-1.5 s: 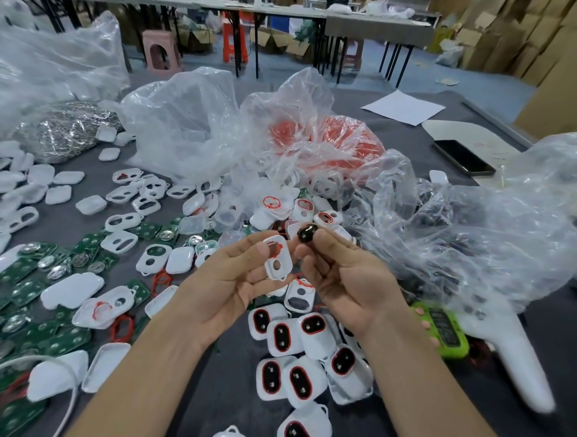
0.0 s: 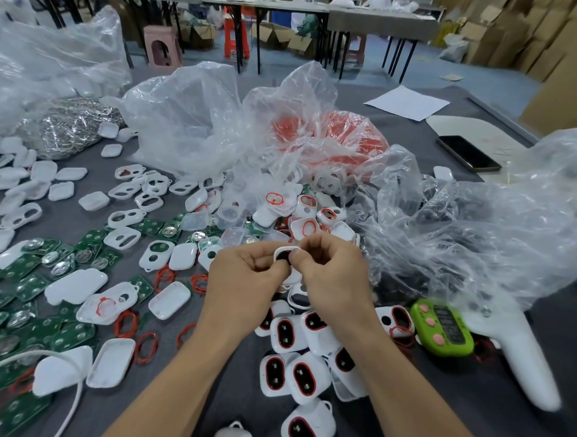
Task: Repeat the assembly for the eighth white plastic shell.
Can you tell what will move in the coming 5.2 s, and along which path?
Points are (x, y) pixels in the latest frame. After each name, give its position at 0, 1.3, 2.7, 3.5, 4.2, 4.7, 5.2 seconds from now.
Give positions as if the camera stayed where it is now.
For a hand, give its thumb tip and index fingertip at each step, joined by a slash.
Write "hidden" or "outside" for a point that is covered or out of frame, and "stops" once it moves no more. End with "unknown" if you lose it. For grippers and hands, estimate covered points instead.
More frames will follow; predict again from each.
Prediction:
white plastic front shell: (287, 257) (240, 228) (210, 219) (225, 227) (255, 240) (267, 249) (274, 252)
black oval lens insert: (284, 256) (236, 221) (206, 212) (222, 220) (253, 232) (268, 239) (277, 244)
small white button: hidden hidden hidden hidden (276, 235) (268, 259) (271, 260)
left hand: (284, 263)/(302, 244) (237, 227)/(253, 209) (200, 215)/(220, 205) (217, 222)/(236, 211) (248, 234)/(269, 217) (262, 245)/(279, 236) (269, 247)/(284, 244)
right hand: (293, 250)/(295, 256) (296, 227)/(291, 223) (239, 279)/(237, 259) (350, 268)/(340, 268) (287, 240)/(273, 234) (274, 253)/(267, 255) (271, 252)/(278, 242)

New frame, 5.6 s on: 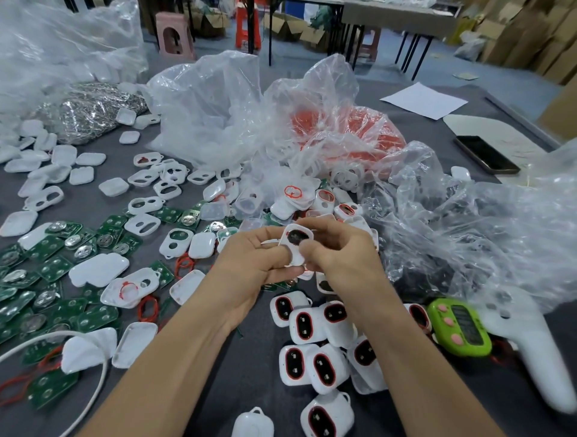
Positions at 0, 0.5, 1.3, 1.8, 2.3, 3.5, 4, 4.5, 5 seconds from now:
white plastic front shell: (295, 244) (293, 246) (286, 256) (288, 258) (294, 256) (238, 214) (260, 218) (262, 219) (271, 222)
black oval lens insert: (298, 237) (296, 239) (288, 248) (289, 252) (296, 249) (236, 207) (256, 208) (259, 210) (268, 213)
small white button: (293, 253) hidden hidden hidden hidden (240, 222) (262, 226) (264, 228) (273, 231)
translucent silicone liner: hidden hidden hidden hidden hidden hidden hidden (305, 224) (313, 213)
left hand: (290, 261)/(301, 241) (293, 257)/(304, 240) (288, 270)/(302, 252) (289, 271)/(290, 248) (299, 267)/(302, 250) (231, 206)/(252, 196) (255, 208)/(272, 191) (254, 208)/(274, 193) (268, 210)/(283, 196)
right hand: (302, 246)/(296, 226) (304, 235)/(304, 229) (300, 243)/(295, 244) (301, 246)/(296, 249) (307, 244)/(302, 247) (304, 218)/(306, 220) (308, 226)/(304, 214) (306, 226)/(310, 221) (310, 226)/(315, 206)

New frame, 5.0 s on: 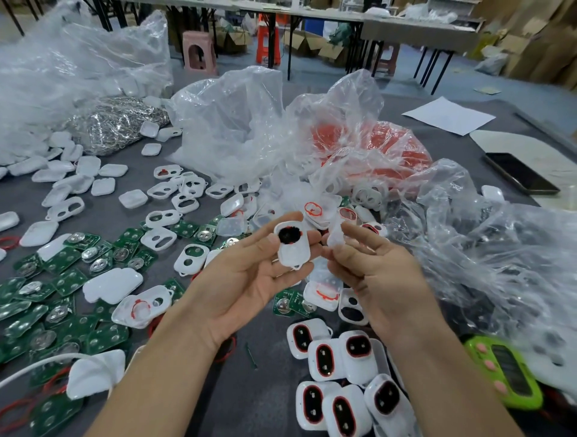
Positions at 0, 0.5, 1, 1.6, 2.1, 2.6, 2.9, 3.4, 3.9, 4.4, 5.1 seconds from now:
white plastic front shell: (292, 244) (296, 250) (306, 256) (307, 258) (305, 254) (297, 260) (298, 263) (294, 263) (261, 228) (258, 224) (304, 257)
black oval lens insert: (289, 234) (293, 242) (304, 247) (305, 248) (304, 245) (299, 252) (300, 255) (278, 238) (257, 222) (255, 218) (304, 248)
translucent silicone liner: (335, 234) (307, 250) (307, 255) (308, 257) (305, 253) (298, 259) (298, 263) (294, 263) (261, 227) (258, 224) (304, 256)
green circuit board with coin cell: (304, 305) (304, 305) (304, 305) (304, 305) (304, 305) (304, 305) (304, 305) (304, 305) (304, 305) (301, 302) (328, 244)
left hand: (290, 233)/(305, 216) (294, 245)/(311, 223) (302, 251)/(316, 232) (305, 251)/(321, 233) (300, 249)/(318, 229) (298, 256)/(307, 239) (296, 251)/(305, 241) (295, 245)/(302, 239) (252, 224)/(263, 207) (248, 221)/(260, 204) (300, 249)/(316, 233)
right hand: (332, 249)/(338, 227) (315, 251)/(319, 252) (312, 245)/(312, 247) (315, 237)/(330, 271) (312, 242)/(323, 266) (315, 260)/(311, 277) (309, 266)/(308, 279) (300, 266)/(304, 280) (347, 239)/(338, 241) (304, 294)/(294, 285) (335, 242)/(342, 239)

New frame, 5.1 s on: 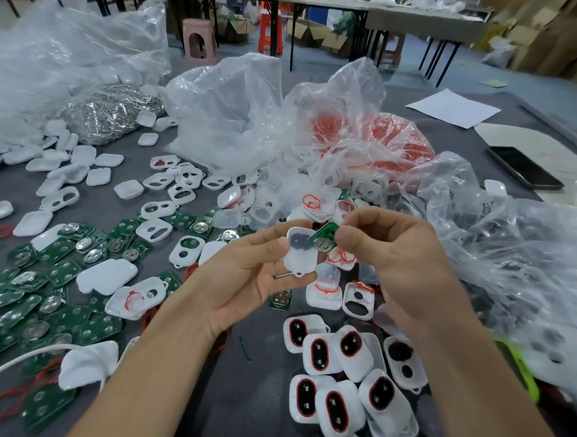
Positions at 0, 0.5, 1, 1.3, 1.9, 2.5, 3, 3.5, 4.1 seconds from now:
white plastic front shell: (300, 250) (313, 261) (312, 259) (311, 255) (307, 254) (297, 243) (285, 236) (299, 246) (301, 248)
green circuit board with coin cell: (325, 237) (315, 260) (314, 256) (314, 252) (310, 250) (301, 240) (287, 234) (303, 244) (304, 245)
white plastic back cover: (324, 296) (324, 296) (324, 296) (324, 296) (324, 296) (324, 296) (325, 291) (341, 255) (339, 253)
left hand: (296, 242)/(313, 226) (307, 252)/(324, 237) (316, 252)/(326, 235) (312, 251)/(323, 231) (296, 249)/(319, 230) (298, 240)/(307, 221) (275, 231)/(294, 212) (294, 242)/(308, 222) (292, 248)/(310, 224)
right hand: (332, 236)/(339, 232) (319, 247)/(321, 244) (313, 242)/(320, 237) (320, 244)/(326, 238) (305, 261)/(309, 244) (366, 235)/(363, 230) (325, 297)/(322, 300) (337, 246)/(334, 229) (333, 252)/(330, 232)

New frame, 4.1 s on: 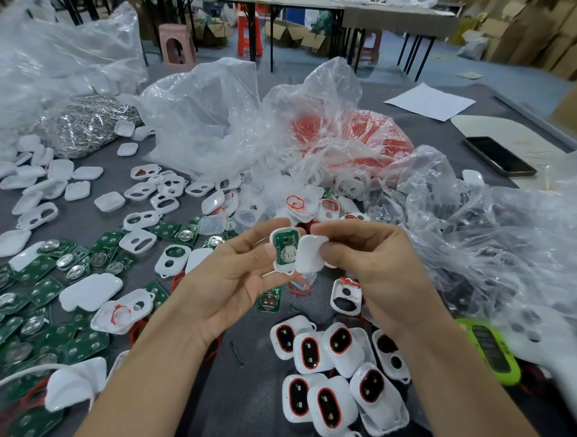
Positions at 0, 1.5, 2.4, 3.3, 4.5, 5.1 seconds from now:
white plastic front shell: (285, 250) (301, 255) (287, 263) (294, 251) (301, 251) (305, 267)
black oval lens insert: hidden hidden hidden hidden (301, 241) (308, 259)
small white button: hidden hidden hidden hidden (302, 260) (303, 277)
white plastic back cover: (310, 253) (303, 250) (290, 260) (297, 245) hidden hidden
left hand: (276, 250)/(292, 226) (299, 248)/(304, 228) (301, 251)/(298, 235) (298, 252)/(289, 278) (320, 275)/(281, 273) (295, 249)/(290, 247)
right hand: (317, 251)/(311, 232) (301, 243)/(305, 238) (298, 266)/(286, 256) (297, 259)/(295, 262) (305, 251)/(288, 236) (305, 270)/(289, 247)

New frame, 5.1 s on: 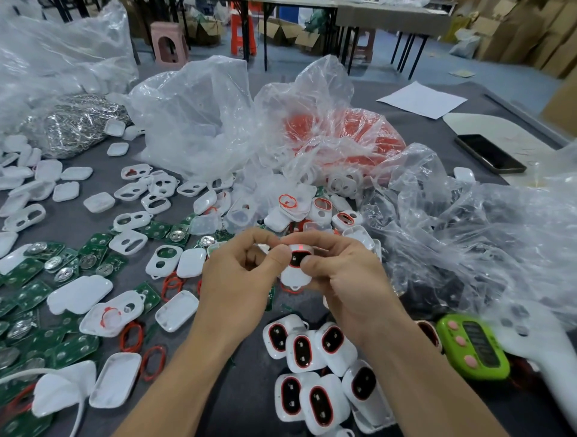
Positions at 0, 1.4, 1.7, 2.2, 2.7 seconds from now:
white plastic front shell: (297, 266) (286, 255) (293, 252) (289, 255) (291, 263)
black oval lens insert: (299, 258) (289, 248) (293, 249) (290, 250) (290, 257)
left hand: (286, 248)/(282, 246) (288, 244)/(283, 243) (292, 253)/(300, 235) (289, 249)/(298, 239) (289, 263)/(296, 247)
right hand: (297, 269)/(280, 246) (282, 271)/(280, 255) (286, 267)/(292, 258) (289, 272)/(287, 260) (292, 257)/(285, 263)

